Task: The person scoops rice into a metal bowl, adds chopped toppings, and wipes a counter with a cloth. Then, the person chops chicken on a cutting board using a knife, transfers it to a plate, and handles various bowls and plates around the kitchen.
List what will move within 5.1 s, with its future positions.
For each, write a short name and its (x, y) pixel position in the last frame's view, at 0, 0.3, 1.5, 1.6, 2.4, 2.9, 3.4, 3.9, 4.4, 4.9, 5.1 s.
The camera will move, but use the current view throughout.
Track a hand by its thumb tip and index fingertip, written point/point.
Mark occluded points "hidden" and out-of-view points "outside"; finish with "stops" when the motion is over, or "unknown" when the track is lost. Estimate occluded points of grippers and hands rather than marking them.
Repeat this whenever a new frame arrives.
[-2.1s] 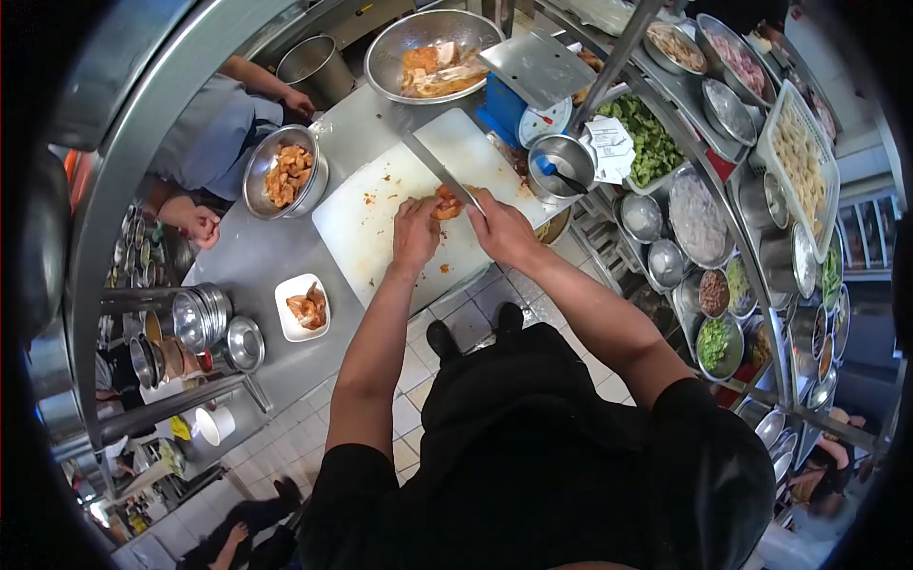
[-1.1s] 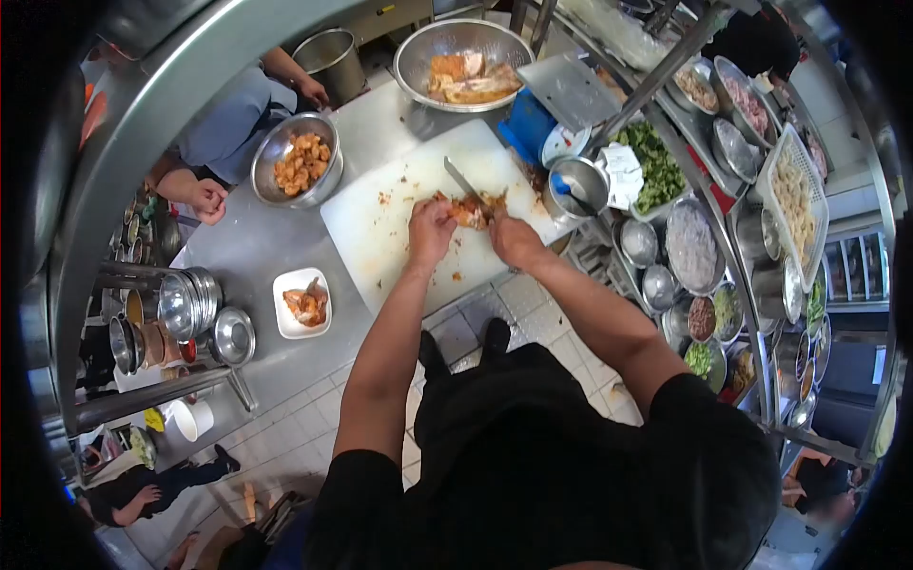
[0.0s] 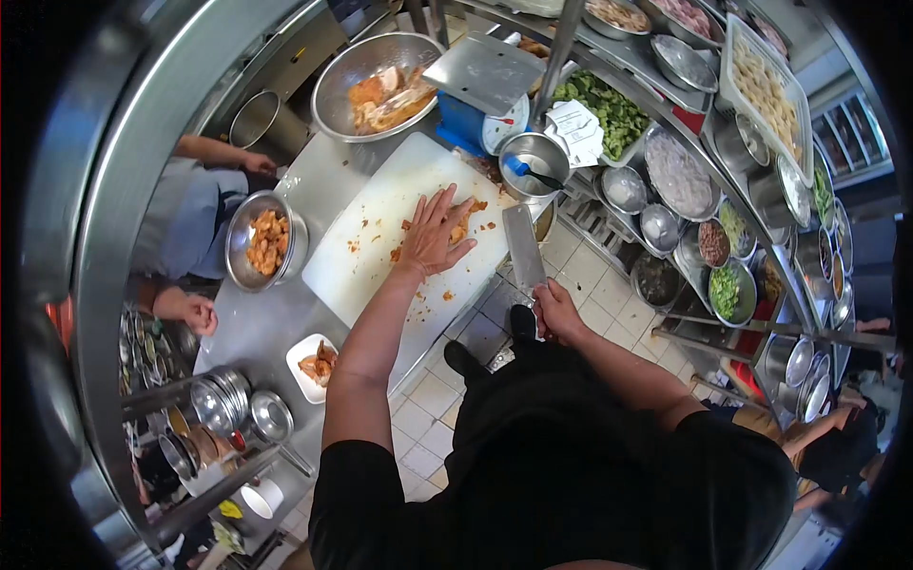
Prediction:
cleaver with red handle: (525, 254) (504, 236) (304, 391) (332, 363) (401, 365) (352, 377) (472, 208) (372, 252) (464, 295) (455, 210) (447, 201)
chopped chicken pieces: (456, 225) (460, 224) (326, 359) (324, 358) (319, 360) (319, 360) (319, 365) (331, 420) (366, 478) (377, 498) (375, 504)
white square serving dish: (315, 366) (315, 366) (315, 366) (315, 366) (315, 366) (317, 368) (316, 374) (331, 427) (368, 484) (378, 502) (376, 511)
left hand: (471, 236)/(470, 200) (483, 232)/(485, 203) (317, 351)/(308, 344) (317, 350)/(305, 343) (298, 371)/(294, 367) (312, 389)/(316, 390) (324, 398)/(328, 397) (352, 450)/(356, 447) (390, 500)/(393, 495) (404, 515)/(408, 510) (401, 521)/(406, 516)
right hand: (538, 284)/(536, 296) (504, 277)/(502, 291) (387, 351)/(392, 349) (423, 331)/(428, 333) (476, 343)/(483, 351) (419, 353)/(430, 345) (499, 222)/(508, 217) (413, 249)/(418, 245) (510, 272)/(514, 264) (491, 218)/(489, 206) (472, 201)/(478, 186)

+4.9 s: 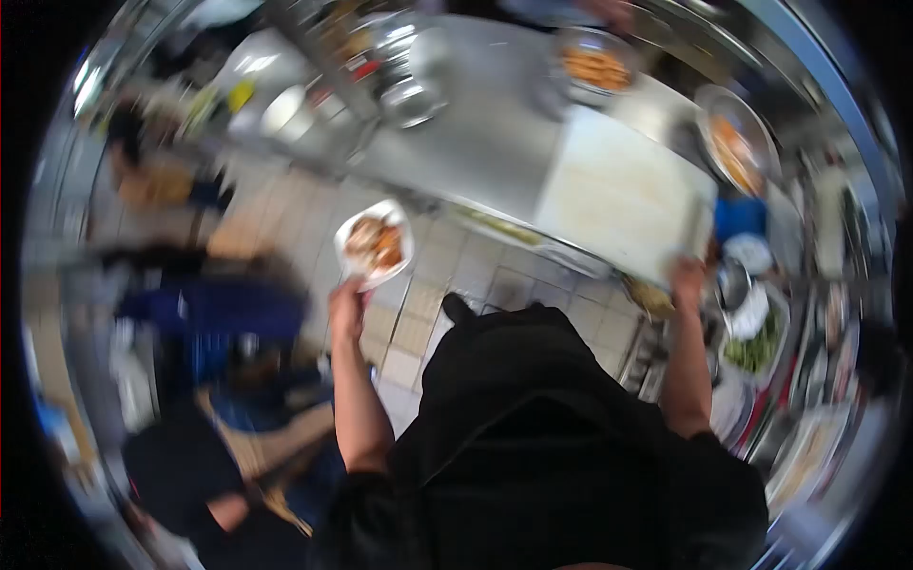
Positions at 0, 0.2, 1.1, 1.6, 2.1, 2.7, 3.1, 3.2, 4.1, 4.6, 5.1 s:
cleaver with red handle: (695, 234) (698, 225) (324, 111) hidden hidden hidden hidden hidden hidden hidden hidden
chopped chicken pieces: (374, 242) (370, 242) (258, 195) (206, 208) (175, 215) (143, 198) (140, 166) (140, 156) (141, 110) (148, 117) hidden
white square serving dish: (374, 245) (370, 245) (260, 199) (211, 212) (180, 219) (148, 202) (144, 168) (143, 157) (143, 112) (150, 120) (141, 103)
left hand: (358, 280)/(365, 282) (353, 280)/(361, 283) (246, 228)/(252, 230) (203, 236)/(208, 235) (171, 236)/(175, 234) (140, 213)/(143, 213) (137, 180)/(138, 180) (137, 169)/(139, 169) (143, 118)/(145, 117) (150, 123)/(152, 124) (139, 98)/(138, 101)
right hand: (680, 264)/(685, 259) (691, 245)/(698, 246) (270, 149)/(267, 139) (192, 133)/(191, 128) (153, 138)/(153, 135) (133, 124)/(134, 122) (164, 124)/(167, 123) (172, 118)/(176, 117) (187, 87)/(190, 87) (193, 85)/(194, 86) (197, 98)/(199, 99)

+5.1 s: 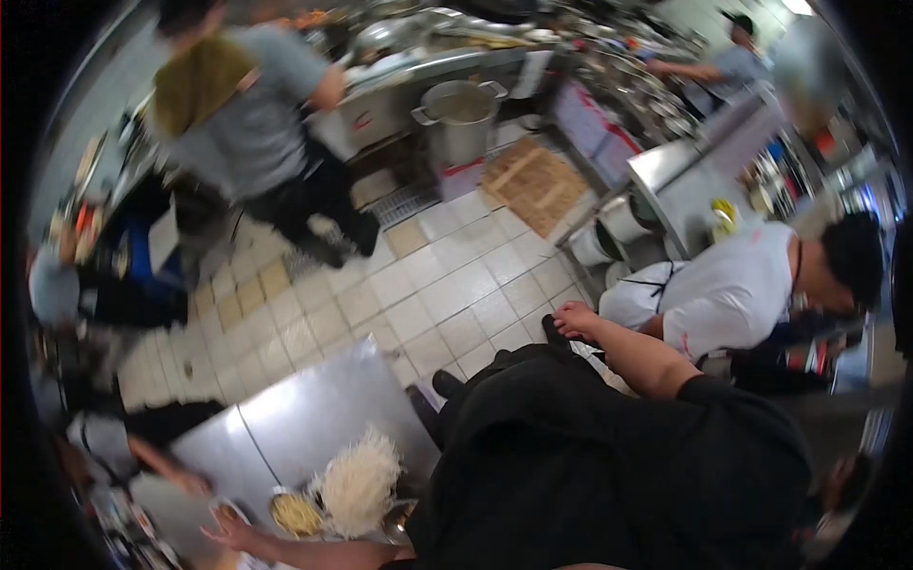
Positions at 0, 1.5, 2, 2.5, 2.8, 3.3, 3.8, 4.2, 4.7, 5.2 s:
cream towel: hidden (794, 196) (799, 216) (783, 210) (784, 182) (772, 186) (763, 231) (733, 223) (750, 231) (750, 231)
left hand: (209, 513)/(202, 517) (753, 169)/(762, 166) (751, 227)/(766, 224) (730, 183)/(732, 186) (748, 177)/(750, 171) (771, 202)/(768, 180) (790, 227)/(790, 195) (782, 215)/(767, 200) (771, 255)/(772, 244) (729, 266)/(721, 268)
right hand: (555, 314)/(558, 315) (752, 211)/(754, 208) (800, 251)/(795, 247) (733, 201)/(745, 196) (755, 288)/(753, 280) (757, 304)/(750, 299) (764, 322)/(759, 322) (746, 298)/(742, 299) (748, 294)/(746, 295) (748, 247)/(745, 248)

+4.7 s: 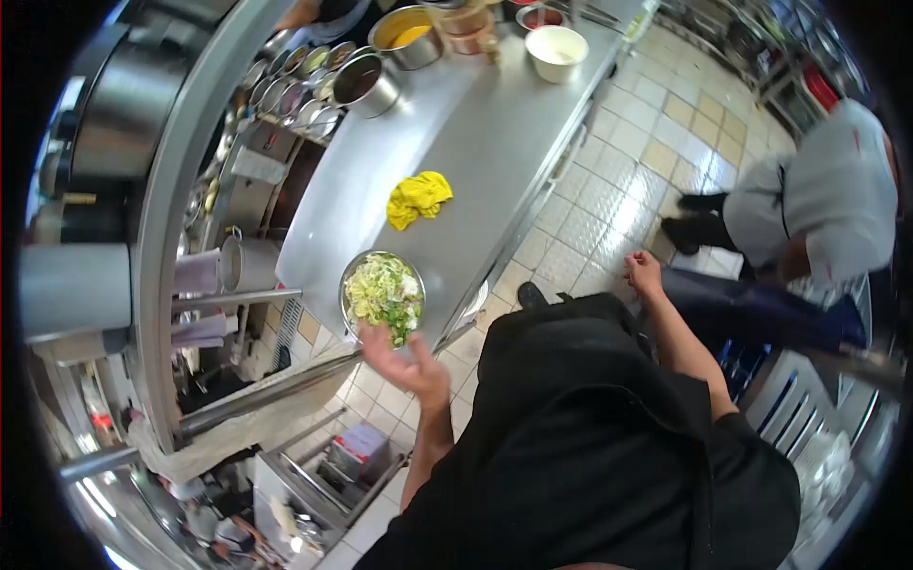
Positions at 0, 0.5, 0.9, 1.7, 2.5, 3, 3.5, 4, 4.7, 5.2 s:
metal bowl of chopped vegetables: (382, 298) (382, 298) (379, 299) (406, 260) (480, 211) (457, 224) (463, 216) (448, 170) (459, 191) (459, 191)
left hand: (413, 333)/(378, 329) (426, 325)/(432, 321) (406, 331)/(406, 331) (402, 321)/(394, 317) (390, 254)/(389, 249) (404, 283)/(396, 266) (402, 383)/(391, 376) (553, 418)/(533, 420) (619, 396)/(606, 401) (651, 401)/(649, 402)
right hand: (625, 256)/(624, 256) (492, 237)/(492, 238) (515, 241)/(522, 245) (447, 255)/(447, 254) (528, 194)/(517, 196) (518, 243)/(510, 228) (526, 230)/(522, 224) (496, 161)/(489, 155) outside (536, 24)/(541, 34)

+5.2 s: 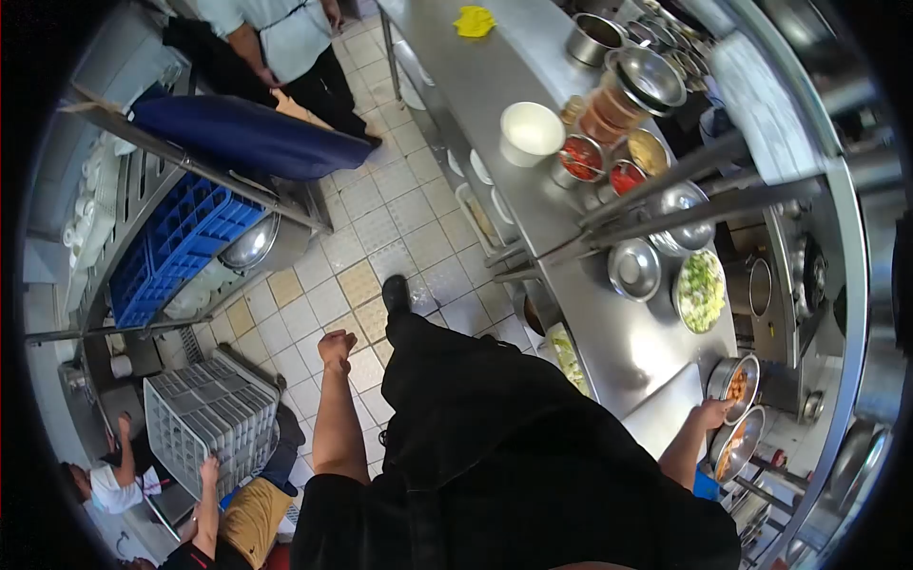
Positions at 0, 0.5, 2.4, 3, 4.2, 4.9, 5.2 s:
large white square bowl: hidden hidden hidden (375, 139) (599, 353) (605, 349) (613, 353)
small white square bowl: hidden hidden (460, 207) (594, 375) (666, 369) (663, 359) (667, 361)
small white square bowl: hidden hidden (452, 217) (575, 377) (645, 359) (648, 352) (651, 354)
left hand: (352, 333)/(347, 328) (364, 216)/(361, 221) (412, 51)/(405, 47) (346, 121)/(342, 111) (563, 349)/(571, 323) (570, 339)/(577, 320) (581, 340)/(588, 322)
right hand: (731, 396)/(718, 394) (479, 218)/(479, 223) (460, 240)/(462, 242) (564, 375)/(557, 361) (647, 369)/(647, 374) (653, 357)/(659, 360) (656, 360)/(662, 364)

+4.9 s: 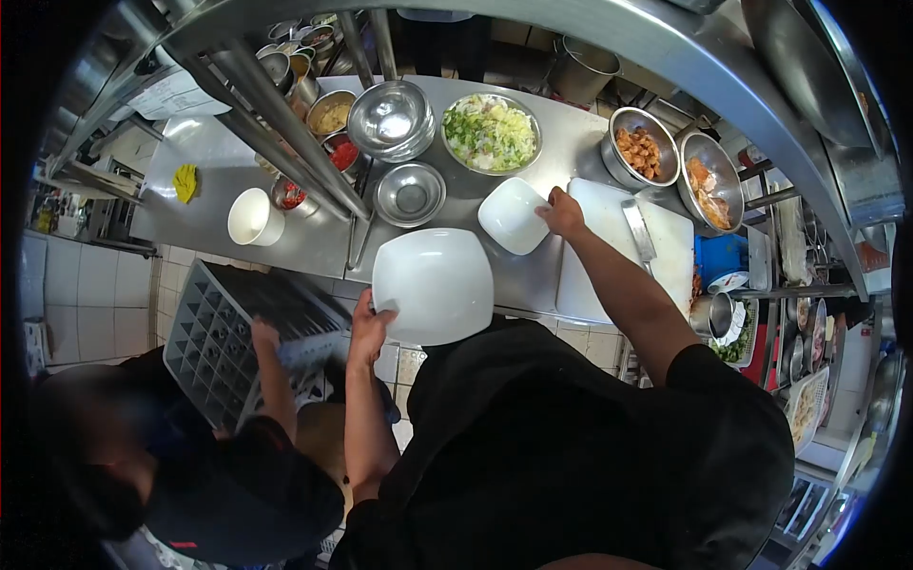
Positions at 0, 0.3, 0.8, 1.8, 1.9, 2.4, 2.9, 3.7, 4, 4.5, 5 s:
metal bowl of chopped vegetables: (491, 134) (491, 134) (491, 134) (492, 132) (498, 125) (569, 94) (491, 106) (486, 112) stops
large white square bowl: (432, 285) (459, 272) (468, 259) (469, 260) (468, 261) (497, 132) (472, 144) stops
small white square bowl: (514, 217) (526, 211) (573, 176) (576, 142) (576, 142) (576, 142) (576, 142) (570, 125) stops
small white square bowl: (514, 221) (523, 216) (526, 207) (526, 207) (526, 207) (526, 207) (526, 207) (549, 177) (553, 167) stops
left hand: (394, 313)/(388, 292) (420, 296)/(413, 275) (432, 289)/(420, 269) (435, 290)/(437, 287) (433, 292)/(436, 286) (477, 161)/(478, 163) (487, 170)/(471, 175) (526, 179)/(521, 175) (521, 160)/(518, 164) (504, 146)/(504, 145) (470, 229)/(459, 219)
right hand: (540, 212)/(554, 204) (552, 208)/(565, 203) (599, 190)/(604, 182) (530, 140)/(530, 145) (537, 137)/(536, 141) (608, 113)/(602, 111) (532, 121)/(527, 127) (579, 151)/(571, 149) (571, 153)/(571, 143) (569, 149)/(573, 142) (569, 156)/(581, 141)

